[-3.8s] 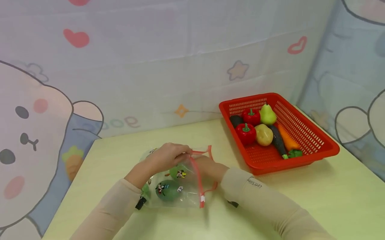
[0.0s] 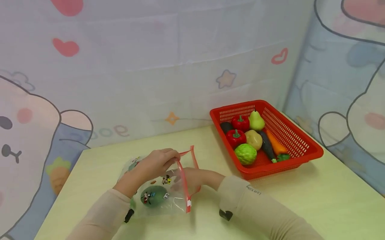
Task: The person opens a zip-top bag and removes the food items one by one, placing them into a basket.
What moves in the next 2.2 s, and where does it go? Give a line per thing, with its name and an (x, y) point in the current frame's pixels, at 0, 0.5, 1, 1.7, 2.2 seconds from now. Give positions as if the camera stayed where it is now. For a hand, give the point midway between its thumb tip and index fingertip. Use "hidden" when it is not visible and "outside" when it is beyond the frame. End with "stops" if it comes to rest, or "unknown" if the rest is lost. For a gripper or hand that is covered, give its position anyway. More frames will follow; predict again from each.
smooth dark green mango: (155, 196) (161, 192) (167, 187) (203, 184) (254, 132)

